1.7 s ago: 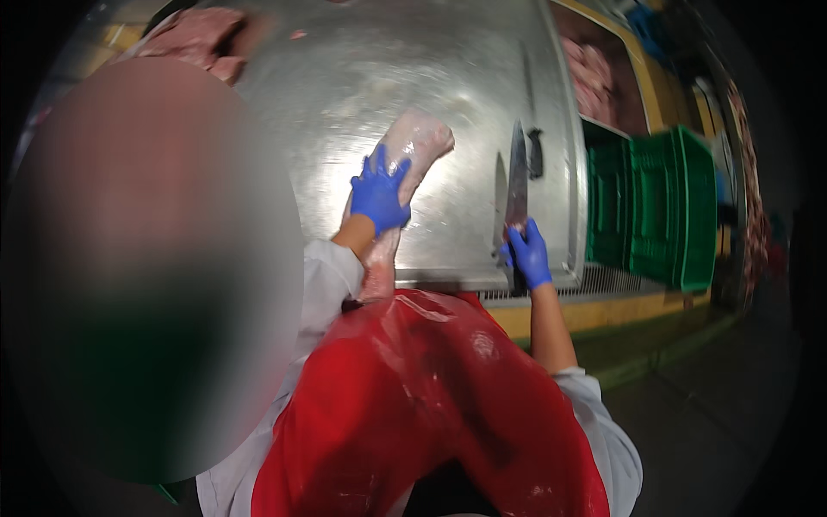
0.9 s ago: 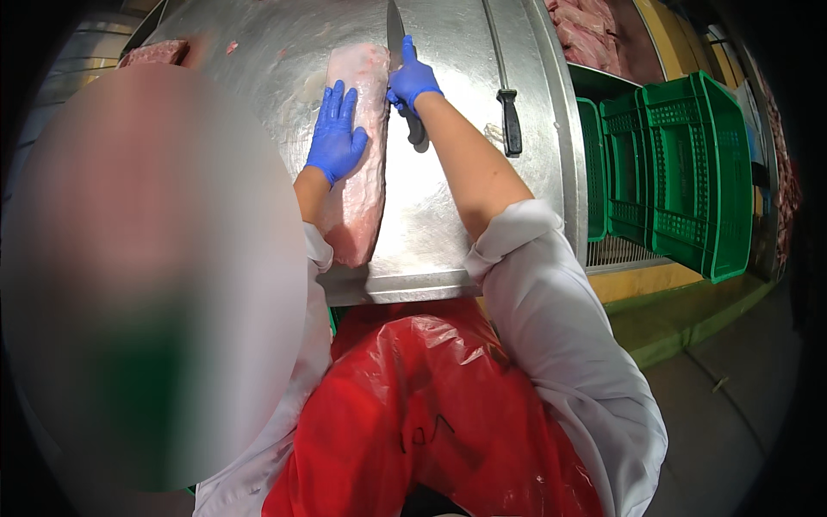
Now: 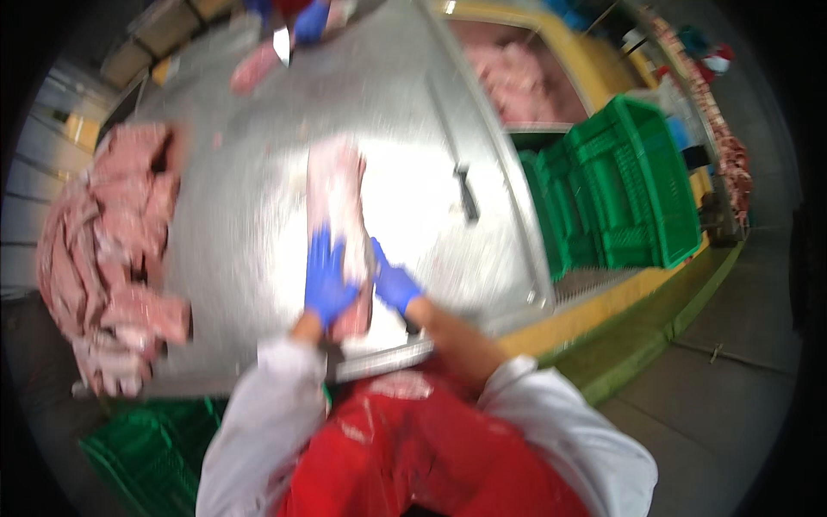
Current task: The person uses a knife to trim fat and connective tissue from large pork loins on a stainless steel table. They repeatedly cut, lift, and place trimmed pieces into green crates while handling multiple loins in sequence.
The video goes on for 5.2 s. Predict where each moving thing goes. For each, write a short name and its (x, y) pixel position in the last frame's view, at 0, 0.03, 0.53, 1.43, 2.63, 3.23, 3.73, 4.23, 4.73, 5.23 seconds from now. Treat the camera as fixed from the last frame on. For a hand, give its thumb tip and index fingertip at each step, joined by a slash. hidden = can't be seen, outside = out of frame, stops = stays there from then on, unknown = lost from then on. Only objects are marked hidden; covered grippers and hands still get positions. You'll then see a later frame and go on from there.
large black-handled knife: (376, 274) (373, 269) (361, 279) (488, 315) (336, 273) (327, 282) (310, 299) (315, 316) (328, 348) (413, 279)
large pork loin: (339, 235) (337, 234) (319, 217) (308, 231) (298, 259) (302, 249) (303, 244) (305, 248) (289, 270) (296, 262)
small meat scrap: hidden hidden hidden hidden hidden hidden hidden (306, 311) (276, 351) hidden
left hand: (356, 270)/(336, 231) (357, 285)/(338, 245) (333, 252)/(321, 219) (298, 223)/(287, 204) (273, 399)/(267, 398) (301, 311)/(305, 317) (302, 307)/(303, 311) (298, 314)/(297, 316) (272, 359)/(271, 361) (316, 303)/(272, 290)
right hand: (371, 275)/(375, 237) (368, 272)/(373, 235) (358, 272)/(358, 234) (487, 338)/(500, 296) (351, 284)/(326, 250) (340, 294)/(319, 258) (320, 304)/(296, 274) (328, 322)/(299, 300) (340, 344)/(307, 328) (426, 298)/(409, 257)

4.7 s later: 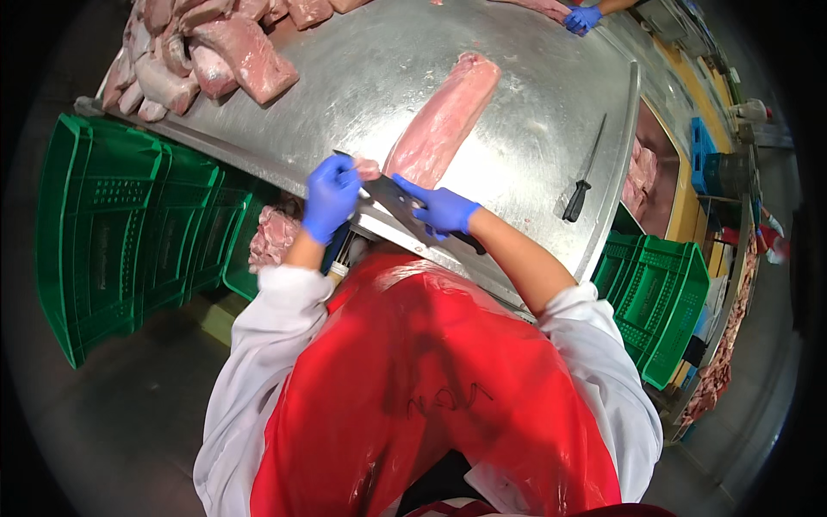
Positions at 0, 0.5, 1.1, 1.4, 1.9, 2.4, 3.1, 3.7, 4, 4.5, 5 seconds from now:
large black-handled knife: (403, 207) (508, 220) (548, 281) (567, 273) (554, 244) (558, 239) (543, 181) (527, 169) (527, 202) (520, 177) (544, 220)
large pork loin: (441, 125) (449, 126) (482, 152) (495, 174) (473, 167) (457, 157) (451, 148) (445, 152) stops
left hand: (355, 171)/(352, 172) (416, 169)/(391, 128) (451, 194)/(456, 177) (466, 184)/(494, 150) (479, 183)/(479, 153) (525, 169)/(517, 168) (515, 160)/(509, 159) (517, 152)/(507, 151) (519, 153)/(507, 152) (521, 147)/(511, 149) (498, 164)/(501, 147)
right hand: (420, 212)/(400, 178) (505, 240)/(518, 203) (542, 296)/(563, 273) (558, 281)/(580, 262) (546, 255)/(568, 235) (549, 251)/(571, 234) (533, 193)/(556, 173) (522, 187)/(534, 157) (525, 222)/(533, 191) (518, 204)/(526, 172) (537, 235)/(554, 210)

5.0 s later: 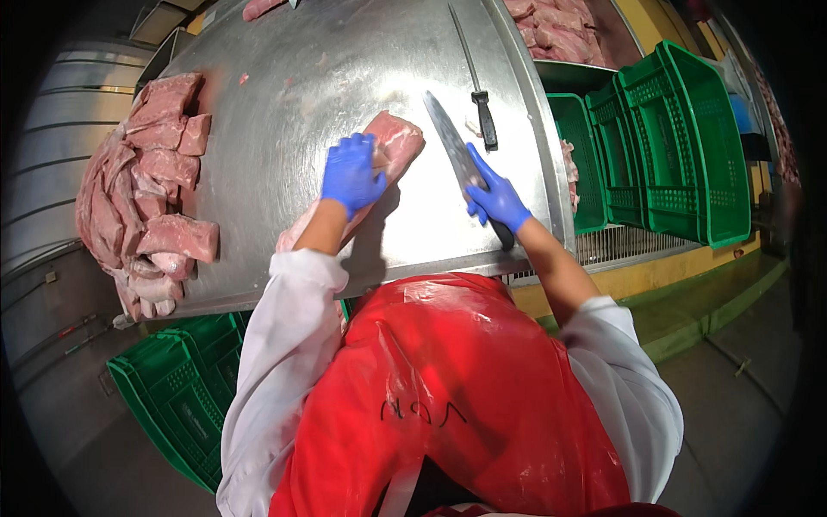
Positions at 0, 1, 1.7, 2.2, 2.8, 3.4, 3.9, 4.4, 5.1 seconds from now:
large black-handled knife: (467, 168) (384, 180) (365, 216) (329, 220) (340, 262) (296, 265) (354, 241) (412, 233) (536, 241)
large pork loin: (351, 184) (349, 187) (347, 193) stops
long strip of fat: hidden (357, 155) (312, 187) (273, 214) (233, 266) (176, 312) (180, 391) (168, 381) (626, 221)
left hand: (376, 165)/(366, 149) (353, 139)/(341, 137) (302, 142)/(291, 135) (252, 159)/(245, 160) (185, 205)/(182, 205) (78, 271)/(80, 262) (137, 420)/(143, 402) (117, 382)/(136, 378) (582, 188)/(595, 135)
right hand: (469, 189)/(470, 148) (394, 192)/(373, 159) (390, 226)/(363, 197) (356, 240)/(331, 208) (353, 275)/(338, 240) (310, 278)/(290, 244) (374, 265)/(360, 227) (427, 259)/(423, 215) (532, 264)/(548, 224)

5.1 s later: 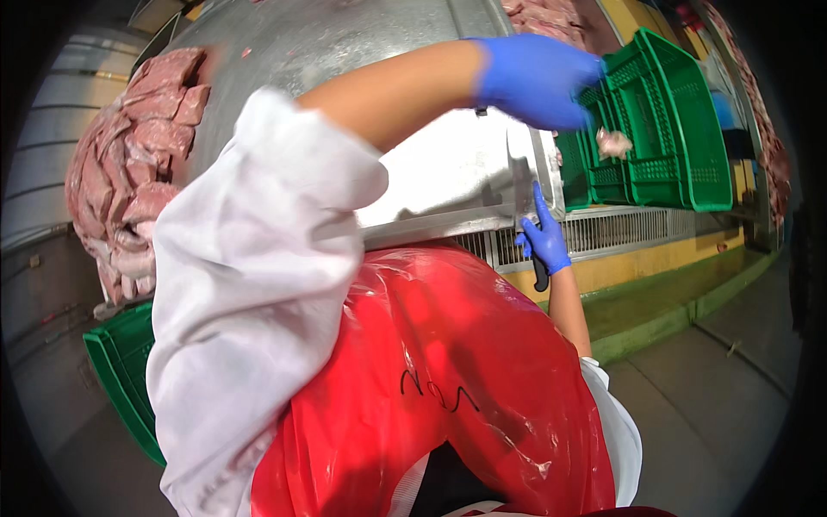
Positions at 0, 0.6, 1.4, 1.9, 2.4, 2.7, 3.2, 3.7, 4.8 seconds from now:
large black-handled knife: (526, 200) (335, 84) (356, 150) (402, 158) (476, 158) (383, 149) (351, 168) (321, 186) (417, 135)
large pork loin: (334, 159) (336, 161) (327, 160) (327, 160) (329, 158) (326, 156) (321, 155) (316, 158) (330, 164)
thin sliver of fat: hidden hidden hidden hidden hidden (372, 176) (369, 180) (271, 201) hidden
left hand: (570, 110)/(577, 76) (292, 217)/(274, 191) (271, 228)/(259, 216) (284, 215)/(278, 208) (366, 171)/(365, 183) (363, 175)/(373, 180) (359, 177)/(369, 183) (269, 208)/(276, 212) (284, 181)/(276, 165)
right hand: (523, 223)/(537, 185) (348, 97)/(333, 69) (387, 150)/(349, 140) (424, 159)/(385, 147) (496, 169)/(467, 142) (418, 164)/(390, 139) (386, 182)/(359, 158) (339, 197)/(315, 172) (412, 144)/(428, 104)

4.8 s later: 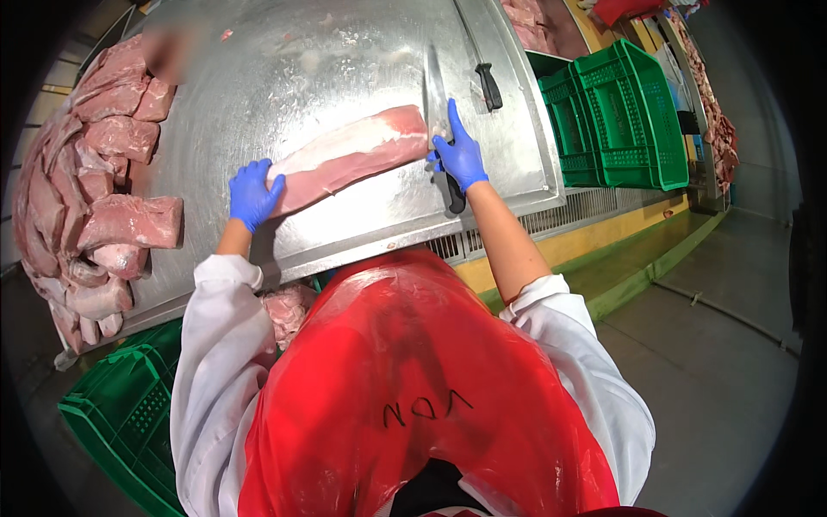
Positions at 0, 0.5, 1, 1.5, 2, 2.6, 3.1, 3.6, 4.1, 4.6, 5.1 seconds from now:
large black-handled knife: (439, 129) (421, 146) (407, 133) (472, 118) (410, 148) (381, 134) (388, 168) (381, 192) (340, 181) (329, 214) (332, 244)
large pork loin: (342, 159) (353, 176) (351, 161) (349, 152) (343, 158) (357, 144) (347, 150) (332, 163) stops
long strip of fat: hidden hidden hidden hidden hidden (352, 109) (331, 119) (320, 124) (311, 126) (273, 139) (225, 172)
left hand: (281, 180)/(268, 163) (317, 229)/(291, 196) (320, 211)/(292, 185) (389, 111)/(367, 107) (353, 118)/(347, 129) (354, 95)/(349, 107) (334, 90)/(329, 105) (316, 83)/(311, 94) (306, 85)/(306, 92) (242, 96)/(249, 103) (139, 141)/(137, 148)
right hand: (434, 138)/(451, 99) (431, 171)/(429, 130) (418, 164)/(416, 122) (468, 139)/(482, 100) (416, 156)/(398, 121) (390, 148)/(373, 112) (393, 173)/(373, 137) (391, 209)/(374, 169) (346, 193)/(336, 153) (341, 224)/(326, 182) (343, 253)/(319, 214)

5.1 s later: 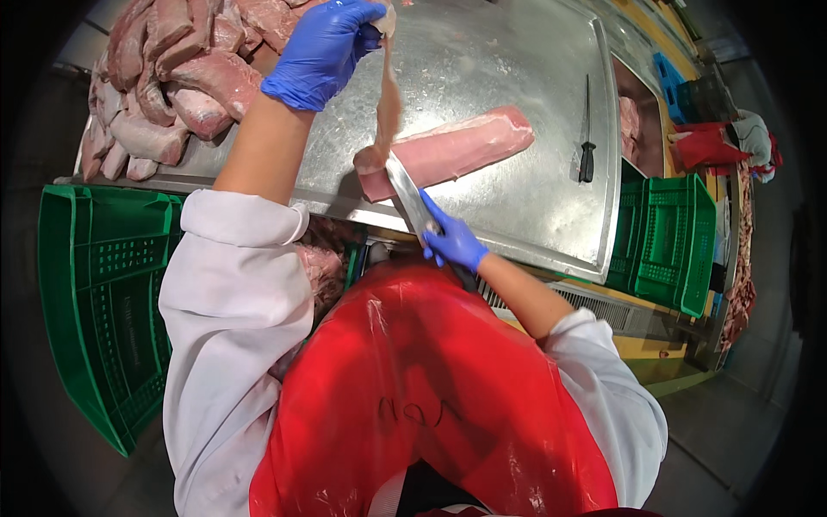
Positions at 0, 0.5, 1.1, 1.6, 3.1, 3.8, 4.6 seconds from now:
large black-handled knife: (416, 212) (380, 206) (593, 243) (603, 250) (533, 159) (534, 211) (494, 160)
large pork loin: (446, 153) (446, 153) (446, 153) (446, 153) (467, 151) stops
long strip of fat: (388, 90) (434, 42) (556, 164) (567, 169) hidden hidden hidden
left hand: (376, 6)/(373, 9) outside (476, 195)/(469, 189) (541, 177)/(532, 175) (441, 201)/(424, 163) (451, 157)/(431, 139) (472, 117)/(464, 124)
right hand: (422, 224)/(418, 182) (400, 227)/(378, 188) (584, 249)/(596, 230) (599, 254)/(605, 239) (533, 158)/(531, 136) (539, 221)/(541, 188) (492, 156)/(496, 129)

